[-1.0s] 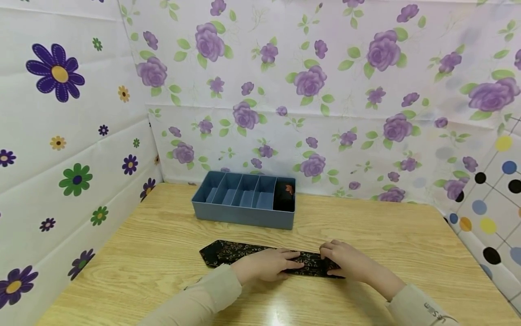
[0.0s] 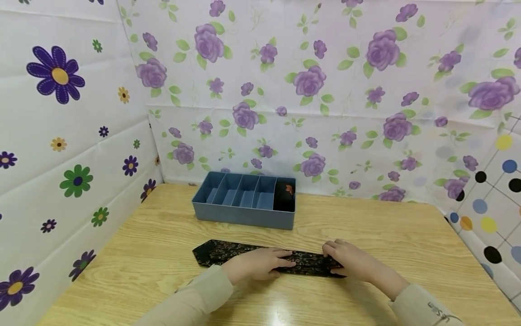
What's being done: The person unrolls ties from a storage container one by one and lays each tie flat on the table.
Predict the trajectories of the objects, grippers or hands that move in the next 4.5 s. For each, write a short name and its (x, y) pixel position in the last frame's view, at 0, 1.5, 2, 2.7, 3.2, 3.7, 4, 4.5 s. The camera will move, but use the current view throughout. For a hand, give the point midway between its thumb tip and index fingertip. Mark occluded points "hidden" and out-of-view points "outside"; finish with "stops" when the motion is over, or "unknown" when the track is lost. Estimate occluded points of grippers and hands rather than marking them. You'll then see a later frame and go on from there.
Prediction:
black tie with gold floral pattern: (272, 254) (275, 256) (278, 257) (267, 254) (260, 251) stops
left hand: (285, 268) (267, 262) (269, 263) (288, 262) (295, 267) (292, 262) stops

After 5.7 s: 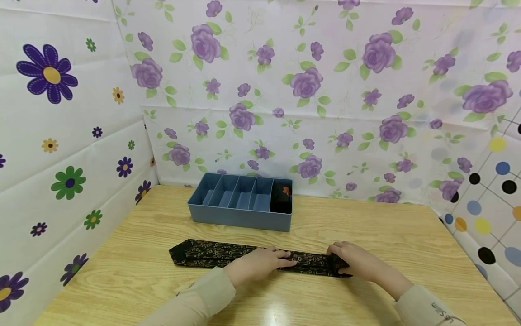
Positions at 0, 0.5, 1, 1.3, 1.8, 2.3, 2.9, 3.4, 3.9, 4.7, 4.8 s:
black tie with gold floral pattern: (256, 253) (256, 253) (258, 254) (259, 254) (261, 254) (263, 255) (266, 256) (268, 257) (271, 257) (265, 253) (266, 253)
left hand: (281, 263) (278, 263) (285, 266) (286, 266) (286, 267) (285, 267) (286, 267) (286, 269) (287, 268) (297, 267) (304, 268)
right hand: (327, 263) (327, 261) (331, 263) (330, 263) (333, 265) (334, 265) (341, 264) (346, 264) (351, 266) stops

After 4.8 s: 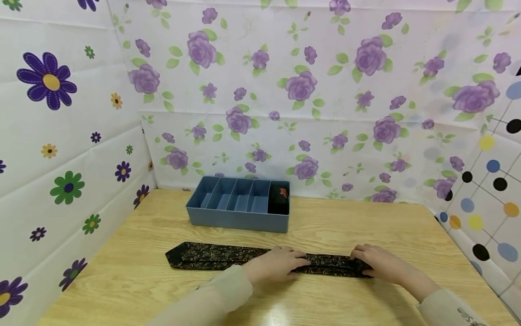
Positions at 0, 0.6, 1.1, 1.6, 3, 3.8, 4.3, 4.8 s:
black tie with gold floral pattern: (264, 254) (271, 257) (271, 257) (271, 257) (272, 257) (273, 257) (275, 257) (278, 257)
left hand: (301, 268) (322, 270) stops
right hand: (349, 266) (350, 265) (352, 267) (354, 267) (367, 270) (374, 271) (377, 271) (378, 269)

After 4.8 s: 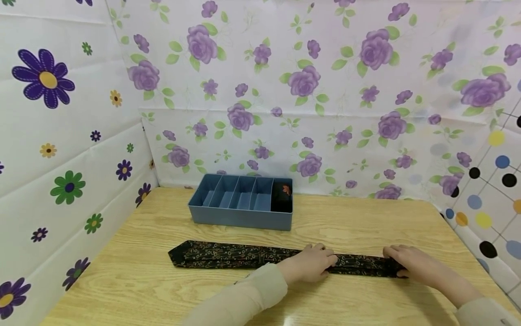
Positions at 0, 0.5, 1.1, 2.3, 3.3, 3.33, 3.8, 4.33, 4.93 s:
black tie with gold floral pattern: (282, 255) (286, 256) (290, 259) (294, 259) (298, 260) (298, 260) (301, 260) (305, 261) (308, 261)
left hand: (326, 270) (342, 262) (367, 270) stops
right hand: (383, 268) (383, 266) (385, 267) (398, 267) (408, 270) (409, 270) (414, 269) (424, 269) (435, 267)

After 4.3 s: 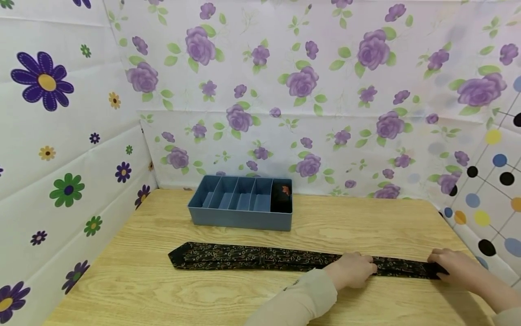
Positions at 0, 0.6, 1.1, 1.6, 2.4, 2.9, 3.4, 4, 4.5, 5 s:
black tie with gold floral pattern: (305, 261) (308, 261) (312, 260) (314, 261) (314, 259) (313, 260) (331, 265) (316, 261) stops
left hand: (367, 275) (367, 273) (367, 272) (366, 271) (362, 274) (351, 276) (326, 264) (297, 246) (282, 226) (264, 212)
right hand: (424, 268) (435, 266) (435, 271) unknown

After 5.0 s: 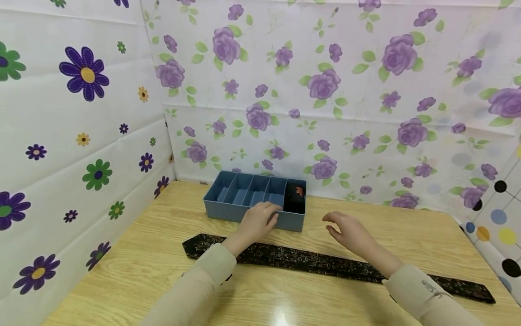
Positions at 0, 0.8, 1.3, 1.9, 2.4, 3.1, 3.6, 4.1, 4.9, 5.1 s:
left hand: (277, 210) (266, 193) stops
right hand: (319, 223) (309, 207) (297, 204) (291, 201) (286, 197) (289, 195) (289, 199) (285, 196) stops

